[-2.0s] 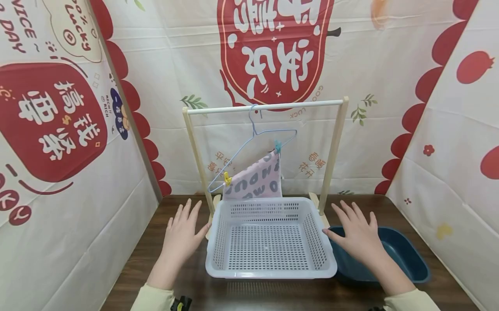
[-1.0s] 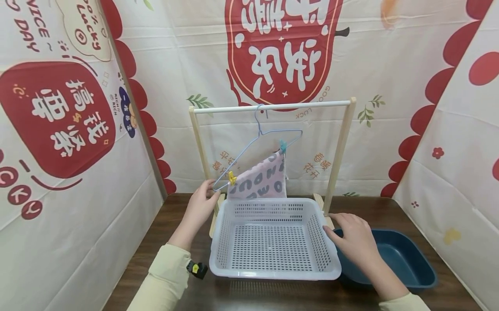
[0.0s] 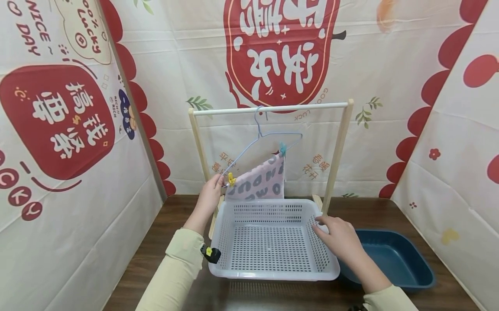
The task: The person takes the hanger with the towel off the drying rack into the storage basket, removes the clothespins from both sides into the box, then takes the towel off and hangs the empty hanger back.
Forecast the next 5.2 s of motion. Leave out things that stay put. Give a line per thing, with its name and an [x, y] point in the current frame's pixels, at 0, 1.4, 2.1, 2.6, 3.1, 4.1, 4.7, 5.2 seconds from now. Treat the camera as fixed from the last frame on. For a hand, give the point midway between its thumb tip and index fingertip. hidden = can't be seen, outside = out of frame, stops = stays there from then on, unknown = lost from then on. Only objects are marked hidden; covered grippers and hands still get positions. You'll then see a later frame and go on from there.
light blue wire hanger: [260, 137] [262, 119] [261, 122] [267, 142] [271, 158] [268, 170] stops
pink towel with gray letters: [258, 182] [260, 178] [262, 195] [263, 211] [264, 228] [262, 237] stops
teal clothespin: [282, 149] [292, 137] [299, 144] [306, 164] [310, 184] [305, 197] stops
yellow clothespin: [231, 179] [229, 166] [223, 175] [223, 192] [222, 206] [220, 216] stops
left hand: [233, 180] [227, 166] [219, 175] [220, 191] [220, 203] [217, 213] stops
right hand: [322, 224] [321, 204] [327, 194] [329, 192] [324, 188] [314, 191] [316, 194] [320, 195]

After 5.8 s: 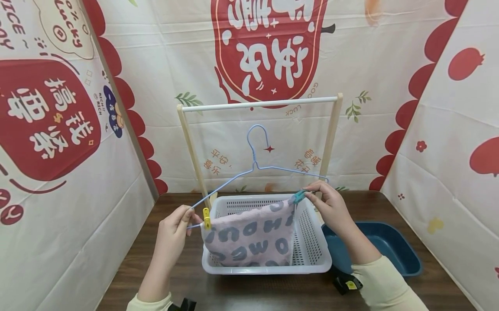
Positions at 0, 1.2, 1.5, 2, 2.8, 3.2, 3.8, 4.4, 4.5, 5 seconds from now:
light blue wire hanger: [255, 168] [227, 147] [229, 149] [229, 152] [236, 156] [246, 156] [256, 161] [265, 164] stops
pink towel with gray letters: [251, 234] [243, 216] [244, 219] [242, 221] [245, 226] [249, 225] [250, 231] [255, 237] stops
teal clothespin: [299, 197] [299, 204] [297, 210] [296, 214] [272, 250] stops
yellow clothespin: [207, 218] [194, 211] [195, 212] [196, 214] [201, 215] [208, 215] [215, 217] [222, 217] stops
left hand: [203, 214] [188, 210] [189, 210] [189, 212] [197, 212] [204, 212] [211, 214] [219, 213] stops
right hand: [314, 193] [318, 198] [314, 204] [304, 213] [302, 229] [297, 220] [271, 222] [241, 218] [236, 216] [231, 214]

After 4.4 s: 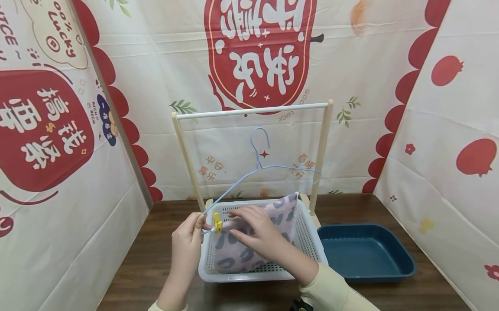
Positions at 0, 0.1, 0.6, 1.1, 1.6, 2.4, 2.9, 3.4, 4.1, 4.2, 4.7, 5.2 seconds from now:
light blue wire hanger: [260, 168] [261, 168] [263, 169] [262, 170] [261, 170] [240, 163] [231, 161] stops
pink towel with gray letters: [251, 242] [251, 244] [252, 243] [251, 244] [250, 242] [240, 235] [235, 232] [233, 232] [234, 232] [235, 232] stops
yellow clothespin: [218, 223] [219, 223] [219, 223] [219, 224] [224, 221] [250, 213] [265, 213] [284, 220] [283, 247] stops
left hand: [214, 219] [215, 219] [217, 219] [217, 220] [216, 221] [197, 220] [190, 220] [186, 220] stops
right hand: [236, 223] [232, 221] [227, 219] [228, 221] [234, 216] [262, 208] [276, 207] [282, 219] [292, 223] [290, 220] [284, 209] [281, 207]

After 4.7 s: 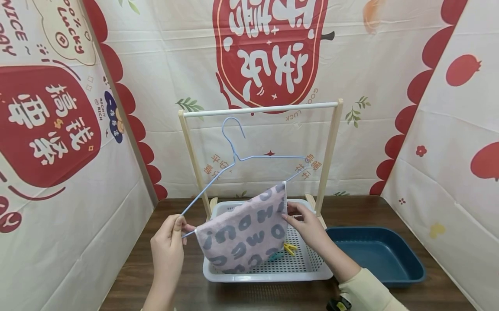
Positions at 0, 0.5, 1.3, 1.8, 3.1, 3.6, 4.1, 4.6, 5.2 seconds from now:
light blue wire hanger: [237, 160] [234, 159] [223, 156] [230, 159] [228, 162] [222, 165] [224, 167] [221, 165] [214, 164]
pink towel with gray letters: [245, 232] [244, 232] [238, 229] [241, 231] [255, 235] [260, 220] [263, 225] [261, 223] [258, 218]
left hand: [192, 221] [190, 221] [183, 221] [188, 222] [188, 222] [184, 223] [187, 224] [185, 220] [180, 225]
right hand: [290, 210] [288, 208] [285, 225] [281, 216] [286, 219] [295, 211] [297, 204] [294, 202] [291, 216]

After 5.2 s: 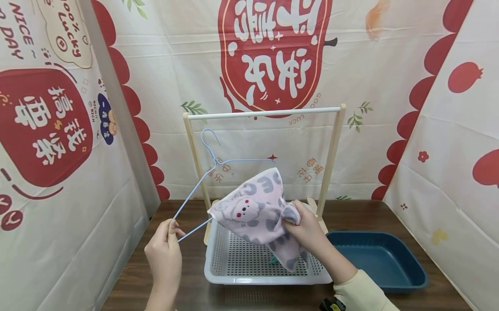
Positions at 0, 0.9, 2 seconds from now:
light blue wire hanger: [218, 164] [219, 156] [224, 140]
pink towel with gray letters: [259, 218] [270, 256] [270, 256]
left hand: [184, 222] [186, 216] [197, 188]

